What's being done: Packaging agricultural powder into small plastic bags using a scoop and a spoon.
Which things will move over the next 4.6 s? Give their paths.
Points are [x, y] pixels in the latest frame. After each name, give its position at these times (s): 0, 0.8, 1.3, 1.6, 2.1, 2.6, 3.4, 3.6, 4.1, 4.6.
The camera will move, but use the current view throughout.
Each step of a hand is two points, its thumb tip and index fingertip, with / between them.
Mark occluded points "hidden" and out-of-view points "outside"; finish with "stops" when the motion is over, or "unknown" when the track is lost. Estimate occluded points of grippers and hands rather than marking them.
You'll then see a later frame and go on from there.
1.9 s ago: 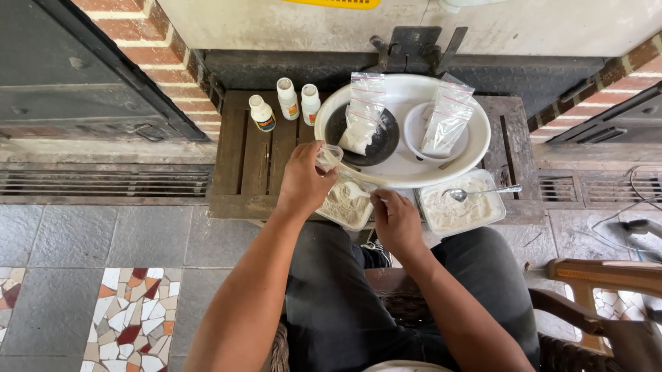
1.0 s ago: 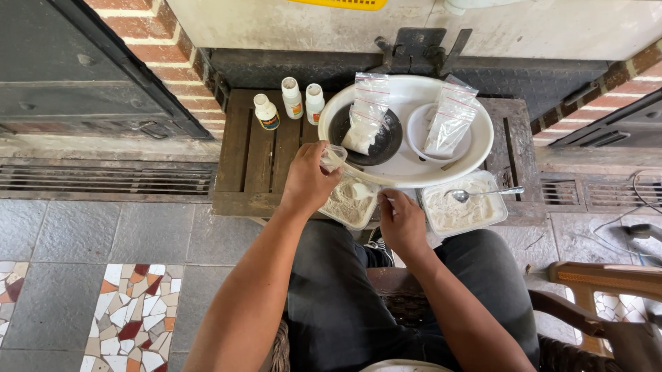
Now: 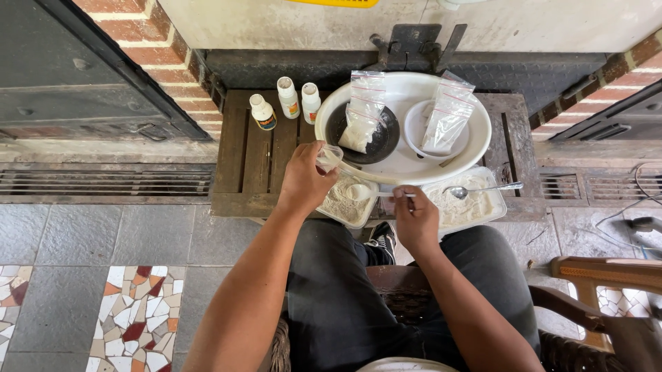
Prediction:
white plastic scoop: [376, 193] [351, 174] [358, 195] [356, 197] [360, 200] [367, 195] [373, 195] [389, 191] [349, 176] [377, 192]
right hand: [401, 192]/[394, 193] [357, 180]/[352, 173] [377, 198]/[374, 195] [374, 201]/[372, 196] [376, 202]/[373, 199] [378, 200]/[378, 196] [393, 195]/[388, 194] [420, 189]/[408, 192] [354, 181]/[352, 179] [389, 205]/[385, 203]

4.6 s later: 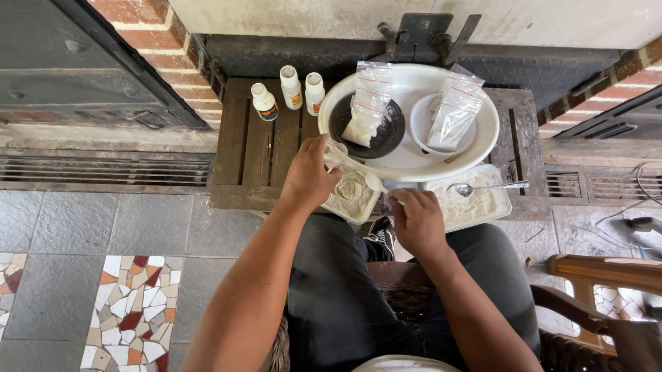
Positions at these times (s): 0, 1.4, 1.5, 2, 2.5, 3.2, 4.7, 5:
white plastic scoop: [381, 187] [366, 191] [365, 189] [368, 189] [378, 191] [354, 173] [367, 194] [363, 194]
right hand: [392, 201]/[389, 199] [373, 202]/[372, 199] [377, 199]/[376, 196] [381, 196]/[380, 193] [401, 194]/[395, 194] [360, 178]/[359, 173] [383, 197]/[379, 195] [375, 198]/[372, 195]

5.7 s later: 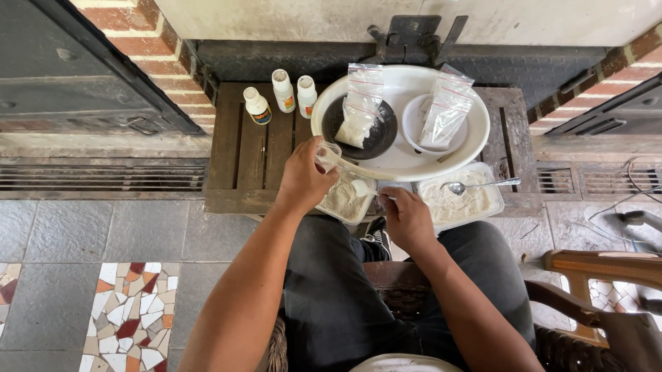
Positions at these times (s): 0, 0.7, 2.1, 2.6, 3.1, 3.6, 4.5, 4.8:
white plastic scoop: [369, 191] [366, 190] [383, 179] [354, 187] [353, 190] [365, 191] [381, 187] [370, 167]
right hand: [382, 198]/[380, 195] [381, 192]/[378, 189] [414, 189]/[407, 187] [365, 196]/[361, 191] [366, 195]/[362, 192] [378, 197]/[375, 193] [415, 189]/[404, 189] [395, 169]/[387, 168]

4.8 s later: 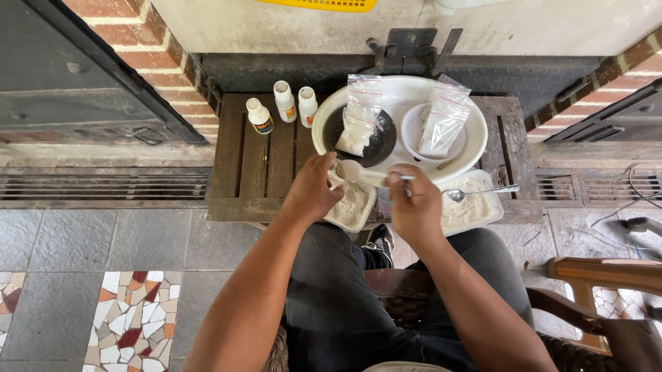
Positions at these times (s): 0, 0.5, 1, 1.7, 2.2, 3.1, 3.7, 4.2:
small clear zip bag: [337, 174] [326, 163] [324, 161] [326, 161] [328, 163] stops
white plastic scoop: [370, 175] [384, 194] [343, 196] [350, 197] [361, 200] [362, 199] stops
left hand: [339, 189]/[331, 156] [328, 176]/[315, 147] [329, 173]/[313, 145] [330, 174]/[315, 145] [332, 176]/[317, 147] stops
right hand: [394, 176]/[387, 175] [411, 203]/[402, 200] [355, 202]/[352, 198] [364, 204]/[361, 200] [376, 204]/[369, 201] [375, 204]/[369, 202] [378, 203]/[372, 199] [385, 201]/[381, 199]

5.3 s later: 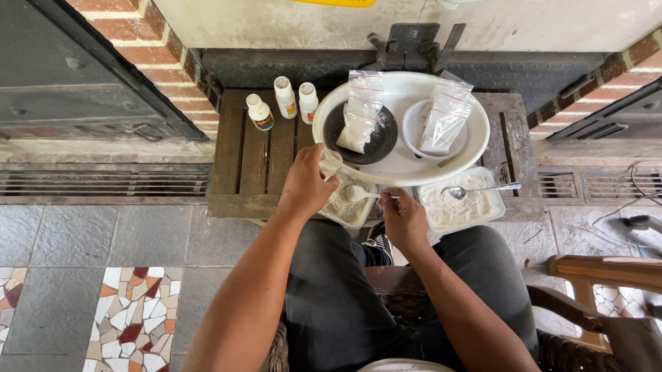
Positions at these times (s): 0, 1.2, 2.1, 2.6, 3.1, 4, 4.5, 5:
white plastic scoop: [368, 195] [348, 178] [356, 195] [357, 198] [355, 203] [363, 195] [362, 197] [372, 195]
right hand: [384, 197]/[381, 194] [356, 188]/[353, 182] [368, 203]/[365, 198] [367, 207]/[365, 204] [365, 210]/[361, 207] [375, 202]/[369, 198] [374, 201]/[369, 197] [390, 201]/[384, 198]

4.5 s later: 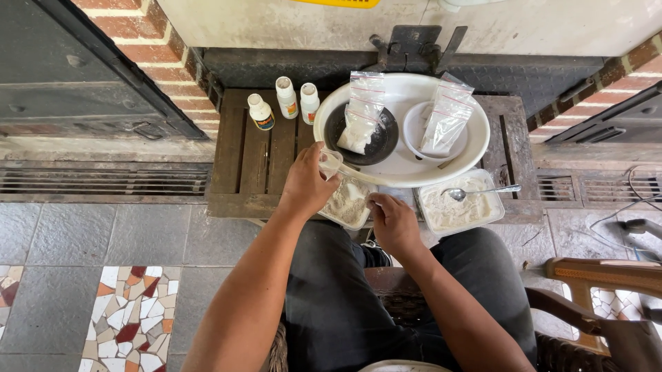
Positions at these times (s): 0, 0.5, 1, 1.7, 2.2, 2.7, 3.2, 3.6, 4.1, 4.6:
small clear zip bag: [330, 163] [330, 163] [334, 170] [330, 161] [336, 162] [352, 161] [372, 162] [366, 166] [344, 161] [341, 161]
white plastic scoop: [362, 197] [373, 196] [367, 173] [361, 195] [360, 197] [358, 200] [358, 200] [358, 200] hidden hidden
left hand: [336, 176]/[321, 145] [334, 176]/[320, 145] [337, 182]/[328, 149] [333, 174]/[319, 145] [338, 179]/[324, 144] [336, 179]/[327, 152] [338, 174]/[329, 182] [353, 189]/[339, 158] [356, 181]/[341, 148] [351, 172]/[339, 149]
right hand: [374, 202]/[369, 197] [391, 201]/[384, 198] [392, 178]/[384, 173] [374, 207]/[368, 202] [339, 178]/[338, 162] [363, 154]/[365, 157] [378, 155]/[380, 155] [376, 160]/[379, 164] [348, 171]/[353, 173] [348, 169]/[351, 156]

